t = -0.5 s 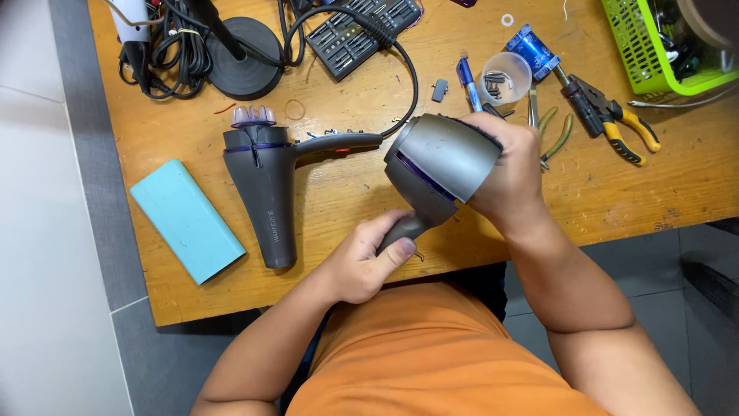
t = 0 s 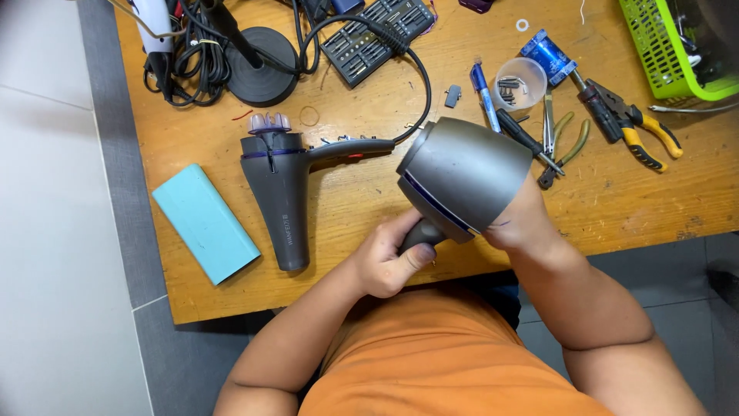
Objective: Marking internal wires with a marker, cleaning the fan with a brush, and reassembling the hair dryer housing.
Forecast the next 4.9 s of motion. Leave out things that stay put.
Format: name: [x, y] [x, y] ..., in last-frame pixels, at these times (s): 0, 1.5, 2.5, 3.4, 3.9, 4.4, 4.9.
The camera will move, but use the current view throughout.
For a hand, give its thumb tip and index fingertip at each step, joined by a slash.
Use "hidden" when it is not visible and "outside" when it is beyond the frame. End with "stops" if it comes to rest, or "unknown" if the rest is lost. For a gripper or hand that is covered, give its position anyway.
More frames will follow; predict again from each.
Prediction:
gray hair dryer rear housing: [460, 181] [426, 142] [454, 163] [408, 155] [403, 161] [416, 152] [434, 173]
dark blue cloth: hidden [482, 157] [448, 228] [581, 120] [442, 188] [482, 157] [489, 161]
left hand: [438, 242]/[447, 228] [411, 215]/[431, 213] [426, 222]/[430, 210] [377, 211]/[404, 208] [374, 208]/[411, 222] [384, 207]/[410, 204] [413, 232]/[420, 210]
right hand: [455, 183]/[472, 178] [471, 172]/[473, 153] [464, 201]/[445, 191] [595, 143]/[601, 111] [451, 196]/[460, 187] [496, 159]/[489, 156] [429, 191]/[423, 191]

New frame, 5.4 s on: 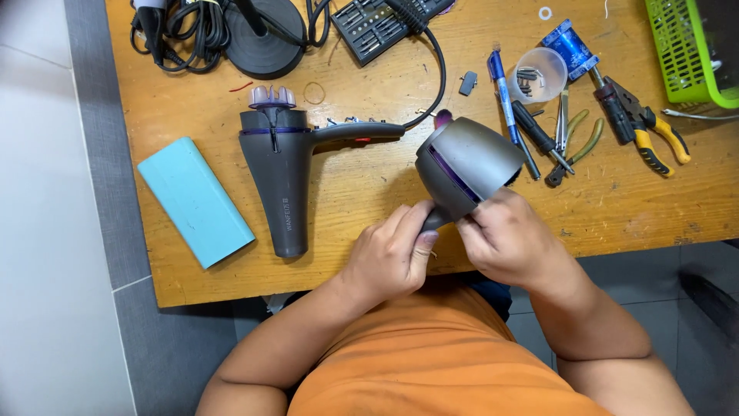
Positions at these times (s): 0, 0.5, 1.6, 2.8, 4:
gray hair dryer rear housing: [464, 169] [445, 169] [400, 97] [395, 157] [361, 173]
dark blue cloth: [514, 160] [517, 163] [442, 156] [451, 117] [604, 78]
left hand: [431, 234]/[435, 205] [416, 224]/[404, 179] [401, 178]/[412, 152] [436, 184]/[370, 120] [331, 149]/[376, 160]
right hand: [468, 216]/[467, 231] [536, 217]/[549, 176] [448, 214]/[436, 173] [436, 186]/[428, 170] [462, 178]/[444, 164]

